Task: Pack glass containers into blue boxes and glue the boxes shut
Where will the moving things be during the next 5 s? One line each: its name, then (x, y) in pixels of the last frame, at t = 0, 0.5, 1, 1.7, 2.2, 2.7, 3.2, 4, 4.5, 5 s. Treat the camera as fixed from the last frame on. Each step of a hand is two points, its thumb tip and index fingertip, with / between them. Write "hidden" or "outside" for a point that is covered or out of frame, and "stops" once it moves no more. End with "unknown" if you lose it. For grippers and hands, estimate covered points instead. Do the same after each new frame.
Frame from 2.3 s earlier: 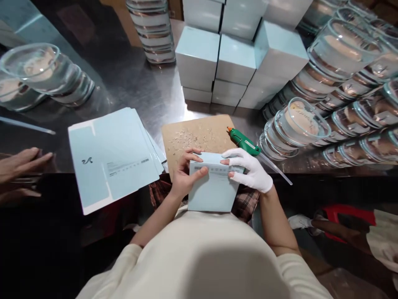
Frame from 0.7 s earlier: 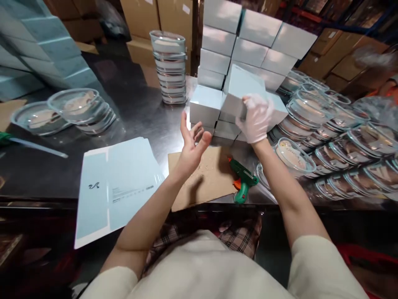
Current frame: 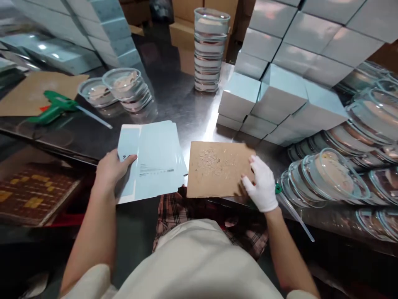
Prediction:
light blue cardboard box: (149, 159) (149, 161) (136, 156) (212, 224) (236, 211) (238, 213) (212, 212) (234, 215) (230, 211) (230, 212)
green hot glue gun: (279, 191) (279, 191) (279, 191) (279, 191) (279, 191) (279, 191) (265, 186) (271, 200) (277, 212) (269, 186)
left hand: (135, 156)/(127, 158) (136, 156)/(126, 157) (153, 154)/(147, 150) (216, 225)/(220, 210) (213, 225)/(216, 199) (224, 225)/(222, 203) (205, 208)/(202, 197) (236, 205)/(232, 195) (226, 203)/(221, 193) (221, 204)/(218, 192)
right hand: (246, 171)/(251, 154) (248, 197)/(249, 186) (246, 199)/(248, 188) (245, 233)/(225, 230) (269, 251)/(275, 214) (261, 215)/(264, 202) (256, 194)/(265, 195) unknown

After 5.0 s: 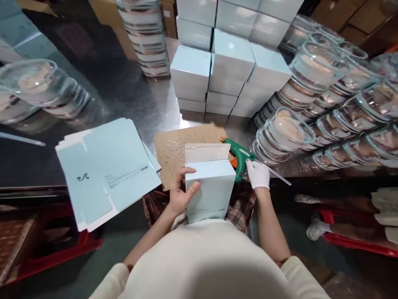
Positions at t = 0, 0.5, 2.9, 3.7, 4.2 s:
light blue cardboard box: (210, 188) (210, 194) (221, 164) (207, 158) (201, 161)
green hot glue gun: (239, 154) (237, 146) stops
lidded glass container: (292, 129) (292, 129) (314, 176) (204, 163) hidden
left hand: (197, 182)/(193, 173) (194, 182)/(185, 166) (224, 191)/(210, 145) (186, 185)/(175, 158) (190, 184)/(186, 168)
right hand: (243, 154)/(243, 166) (231, 190)/(221, 174) (368, 187)/(290, 153) (261, 156)/(251, 142) (221, 152)/(232, 136)

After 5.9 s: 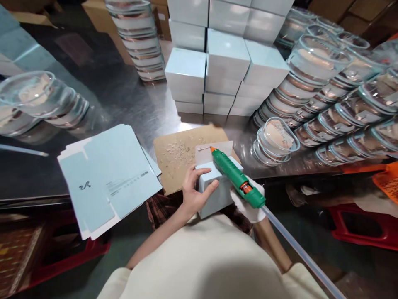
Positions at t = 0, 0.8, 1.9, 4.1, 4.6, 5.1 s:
light blue cardboard box: (216, 185) (211, 190) (192, 167) hidden hidden (181, 48)
light blue cardboard box: (109, 179) (109, 179) (109, 179) (163, 211) (189, 175) (214, 184)
green hot glue gun: (237, 178) (234, 146) stops
left hand: (215, 180)/(209, 172) (198, 183)/(193, 174) (154, 146)/(158, 148) (165, 207)/(172, 203) (174, 215)/(172, 189) (200, 206)/(201, 188)
right hand: (231, 190)/(236, 187) (227, 159)/(227, 153) (206, 192)/(213, 166) unknown

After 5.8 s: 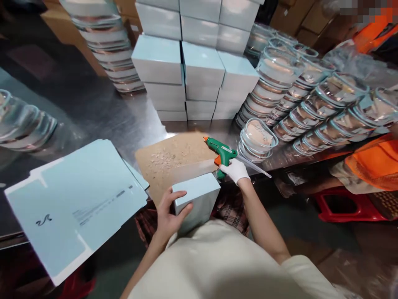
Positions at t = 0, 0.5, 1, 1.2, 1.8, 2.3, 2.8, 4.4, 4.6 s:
light blue cardboard box: (196, 199) (202, 190) (207, 190) (204, 191) (203, 193) (202, 198) (168, 183) (202, 177) (200, 177)
green hot glue gun: (221, 152) (250, 149) (232, 168) (226, 175) (222, 149) (216, 149) stops
lidded glass container: (260, 135) (260, 135) (260, 135) (260, 135) (260, 135) (260, 135) (260, 135) (240, 161) hidden
left hand: (189, 201)/(183, 195) (194, 186)/(189, 180) (204, 185)/(199, 179) (200, 186)/(195, 180) (192, 190)/(187, 182) (189, 192)/(184, 182) (139, 190)/(131, 184) (212, 200)/(191, 162) unknown
right hand: (221, 164)/(228, 166) (231, 172)/(234, 173) unknown

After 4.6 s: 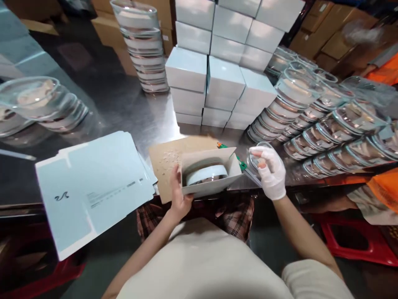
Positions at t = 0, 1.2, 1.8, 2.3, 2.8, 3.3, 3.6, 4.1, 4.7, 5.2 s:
light blue cardboard box: (208, 182) (202, 179) (212, 191) (210, 192) (207, 195) (210, 198) (207, 201) (210, 203) (219, 165) (237, 116)
green hot glue gun: (239, 163) (235, 166) (240, 190) (251, 180) (234, 163) (232, 159) stops
right hand: (258, 166)/(252, 155) (233, 171)/(233, 176) (231, 203)/(232, 199) (240, 193)/(244, 194) (237, 164)/(237, 173) (224, 197)/(217, 181) (221, 194)/(215, 184) (222, 194)/(215, 185) (241, 178)/(246, 163) unknown

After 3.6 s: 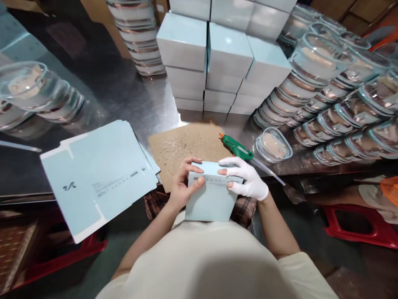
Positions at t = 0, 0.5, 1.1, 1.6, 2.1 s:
light blue cardboard box: (210, 191) (213, 194) (223, 154) (243, 97) (265, 35)
left hand: (202, 177)/(200, 174) (206, 176)/(206, 173) (185, 164)/(165, 140) (172, 176)/(142, 154) (230, 80)/(222, 40)
right hand: (225, 185)/(218, 174) (226, 184)/(218, 175) (246, 167)/(253, 152) unknown

